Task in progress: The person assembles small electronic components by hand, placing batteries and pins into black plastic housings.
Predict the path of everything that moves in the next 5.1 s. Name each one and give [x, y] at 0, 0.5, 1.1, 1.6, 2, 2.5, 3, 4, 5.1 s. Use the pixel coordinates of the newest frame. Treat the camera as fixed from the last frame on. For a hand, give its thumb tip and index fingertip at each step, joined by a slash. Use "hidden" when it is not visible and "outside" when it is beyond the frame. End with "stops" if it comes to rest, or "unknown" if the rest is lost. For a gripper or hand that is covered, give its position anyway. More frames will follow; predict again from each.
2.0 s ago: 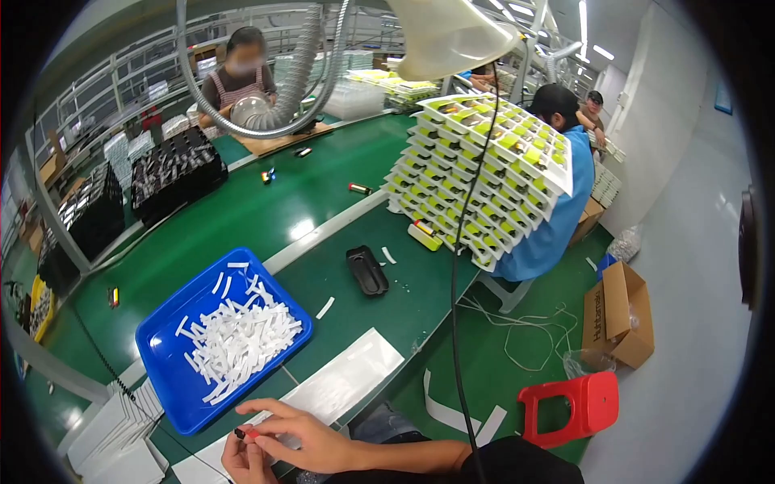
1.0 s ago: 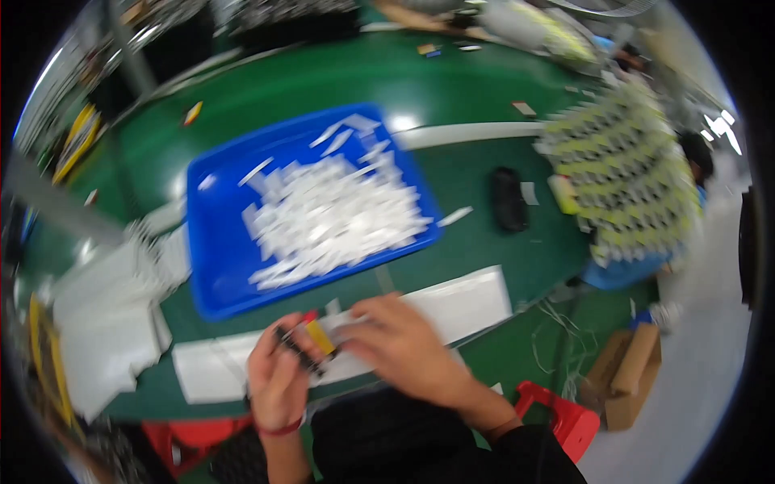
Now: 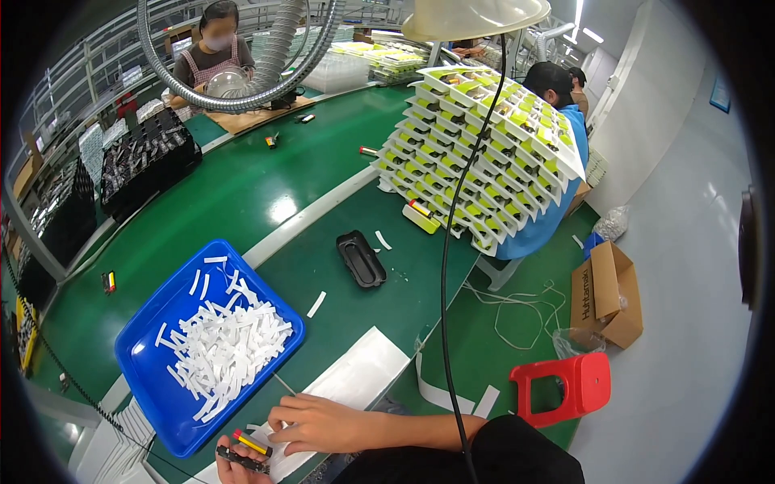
black circuit board with red-tipped battery: [247, 453] [247, 454] [255, 453] [279, 437] [280, 438] [289, 434] [284, 438] [288, 437] [294, 448]
white adhesive strip: hidden hidden hidden [298, 415] [287, 423] [284, 440] [275, 448] [280, 447] hidden
left hand: [235, 462]/[227, 434] [233, 460]/[233, 443] [243, 463]/[235, 432] [263, 442]/[264, 412] [259, 441]/[258, 413] [274, 440]/[276, 409] [273, 443]/[273, 414] [292, 452]/[274, 414] [284, 453]/[287, 445]
right hand: [293, 454]/[282, 440] [294, 454]/[281, 439] [287, 438]/[286, 428] [302, 404]/[298, 393] [304, 424]/[300, 416] [300, 427]/[299, 416] [287, 439]/[279, 427] [290, 440]/[283, 428] [295, 454]/[286, 443]

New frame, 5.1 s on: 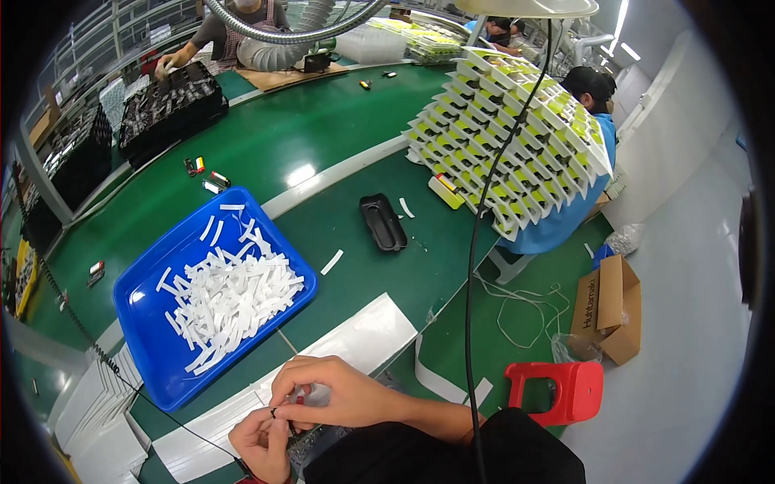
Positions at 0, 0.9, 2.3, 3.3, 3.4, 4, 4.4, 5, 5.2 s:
black circuit board with red-tipped battery: [288, 411] [268, 393] [265, 394] [288, 399] [285, 398] [282, 411] [278, 417] [266, 408] [285, 409]
left hand: [276, 416]/[281, 408] [292, 411]/[279, 389] [285, 407]/[273, 385] [280, 408]/[271, 377] [279, 408]/[268, 379] [287, 423]/[278, 401] [286, 423]/[281, 406] [287, 417]/[271, 396] [295, 420]/[280, 399]
right hand: [290, 417]/[282, 405] [298, 405]/[285, 393] [295, 397]/[289, 387] [308, 378]/[301, 364] [303, 383]/[296, 366] [304, 424]/[281, 395] [302, 428]/[283, 403] [294, 416]/[276, 394] [306, 414]/[292, 393]

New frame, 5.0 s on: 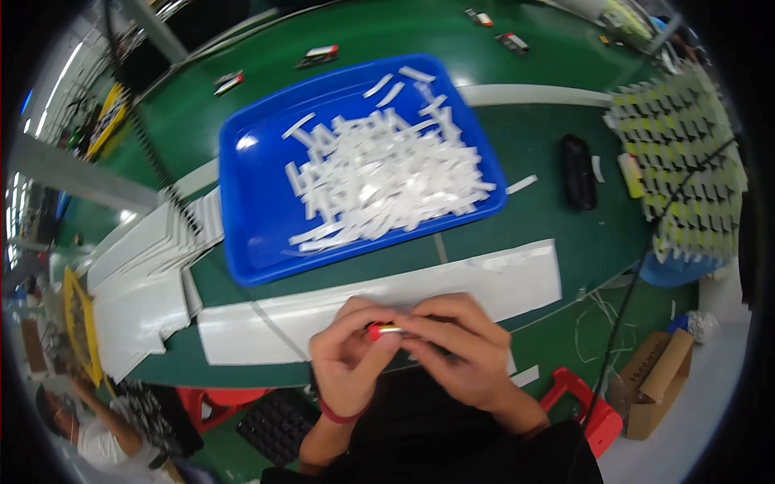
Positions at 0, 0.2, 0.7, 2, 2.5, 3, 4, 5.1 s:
black circuit board with red-tipped battery: [387, 330] [411, 340] [454, 306] [407, 6] stops
black circuit board with red-tipped battery: [318, 56] [318, 56] [318, 56] [371, 115] [405, 324] [382, 323] [337, 294] [373, 323]
white adhesive strip: hidden hidden hidden hidden hidden hidden [371, 318] [373, 342]
left hand: [394, 341]/[390, 311] [401, 347]/[399, 319] [424, 347]/[403, 285] [395, 329]/[401, 305] [402, 344]/[412, 306] [376, 350]/[373, 284] [321, 312]/[312, 261] [375, 359]/[368, 286]
right hand: [406, 344]/[405, 314] [421, 347]/[421, 317] [467, 318]/[462, 291] [405, 129]/[382, 108] [436, 358]/[422, 333] [432, 323]/[437, 310] [390, 317]/[394, 302] [388, 336]/[373, 314]

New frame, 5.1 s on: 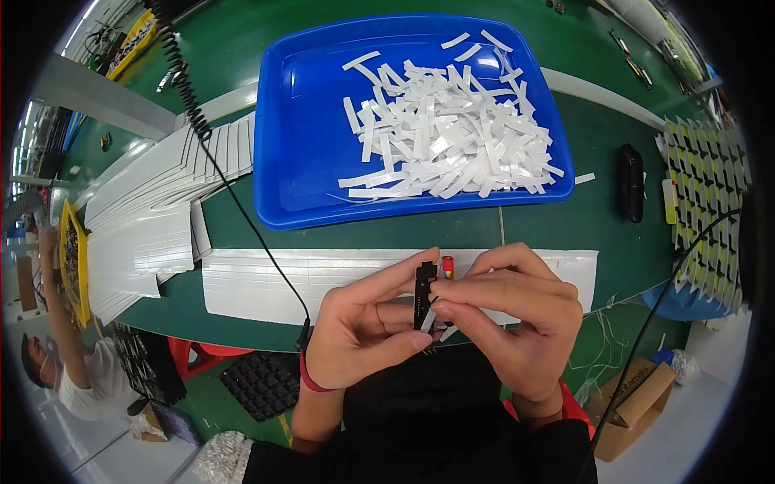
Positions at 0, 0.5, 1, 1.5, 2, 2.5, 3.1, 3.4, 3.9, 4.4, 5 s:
black circuit board with red-tipped battery: [431, 294] [436, 304] [433, 314] [435, 296] [427, 285] [426, 308] [434, 303] [395, 290] [415, 308] [431, 324] [429, 343]
white adhesive strip: [430, 317] [431, 318] [430, 315] [430, 313] [428, 301] hidden hidden hidden hidden hidden hidden
left hand: [418, 334]/[424, 250] [423, 340]/[436, 261] [423, 323]/[438, 284] [428, 324]/[433, 286] [426, 314]/[431, 279] [448, 311]/[456, 276] [447, 309]/[454, 276] [426, 294]/[421, 251] [404, 322]/[401, 278] [418, 324]/[409, 278] [417, 335]/[412, 307]
right hand: [445, 311]/[440, 285] [449, 304]/[442, 277] [458, 299]/[462, 275] [447, 319]/[448, 298] [445, 311]/[447, 289] [468, 297]/[463, 284] [467, 291]/[470, 288] [542, 206]/[542, 194] [477, 262]/[471, 234] [448, 312]/[453, 282] [428, 347]/[440, 311]

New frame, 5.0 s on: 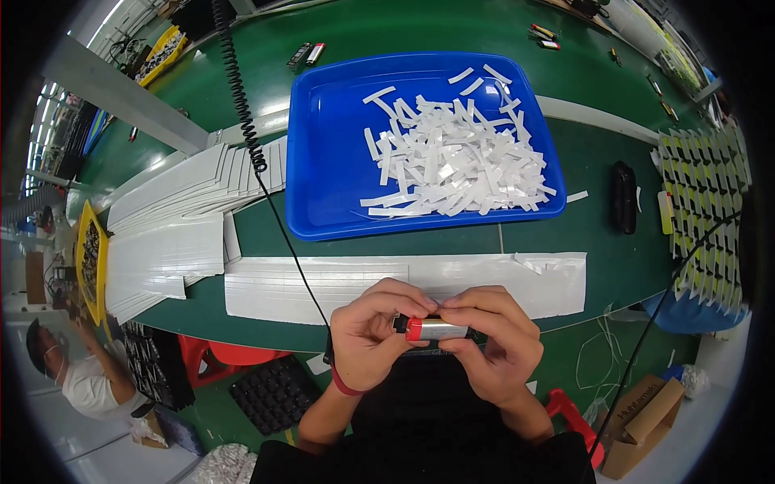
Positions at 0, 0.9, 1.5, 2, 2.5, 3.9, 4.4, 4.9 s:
black circuit board with red-tipped battery: [434, 330] [437, 309] [551, 201] [580, 59] stops
black circuit board with red-tipped battery: [546, 42] [546, 42] [546, 42] [546, 42] hidden [476, 335] [480, 335] [382, 313]
left hand: [425, 335]/[420, 309] [418, 319]/[417, 282] [448, 338]/[460, 296] [446, 323]/[482, 300] [472, 325]/[492, 299] [448, 321]/[456, 288] [436, 340]/[451, 299] [361, 338]/[383, 303]
right hand: [434, 344]/[444, 310] [435, 321]/[448, 287] [548, 221]/[550, 207] [574, 67]/[581, 72] [594, 53]/[591, 46] [485, 297]/[469, 263] [487, 342]/[474, 326] [459, 318]/[450, 295]

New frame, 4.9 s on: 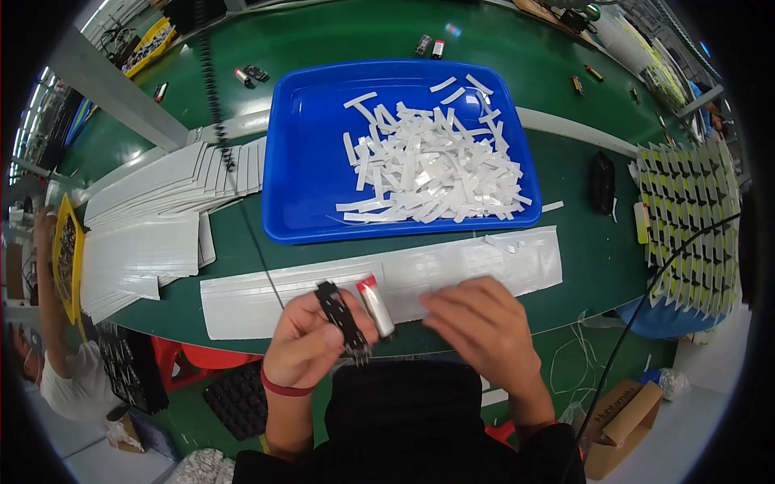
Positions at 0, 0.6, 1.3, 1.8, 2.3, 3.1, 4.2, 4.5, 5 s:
black circuit board with red-tipped battery: [357, 316] [338, 264] [343, 277] [358, 287] [362, 296] [355, 304] [378, 296] [390, 298] [390, 307]
white adhesive strip: hidden [392, 301] [454, 274] [377, 317] [389, 316] [385, 317] [395, 323] stops
left hand: [335, 342]/[358, 307] [355, 294]/[365, 254] [355, 296]/[373, 257] [362, 309]/[382, 272] [386, 333]/[399, 286] [380, 315]/[394, 297] [400, 335]/[399, 300] stops
right hand: [433, 323]/[425, 300] [398, 307]/[402, 289] [462, 270]/[471, 260] [392, 304]/[392, 283] [397, 306]/[392, 292] [406, 319]/[408, 302] [411, 331]/[409, 313] [416, 331]/[419, 314] [424, 327]/[428, 309]

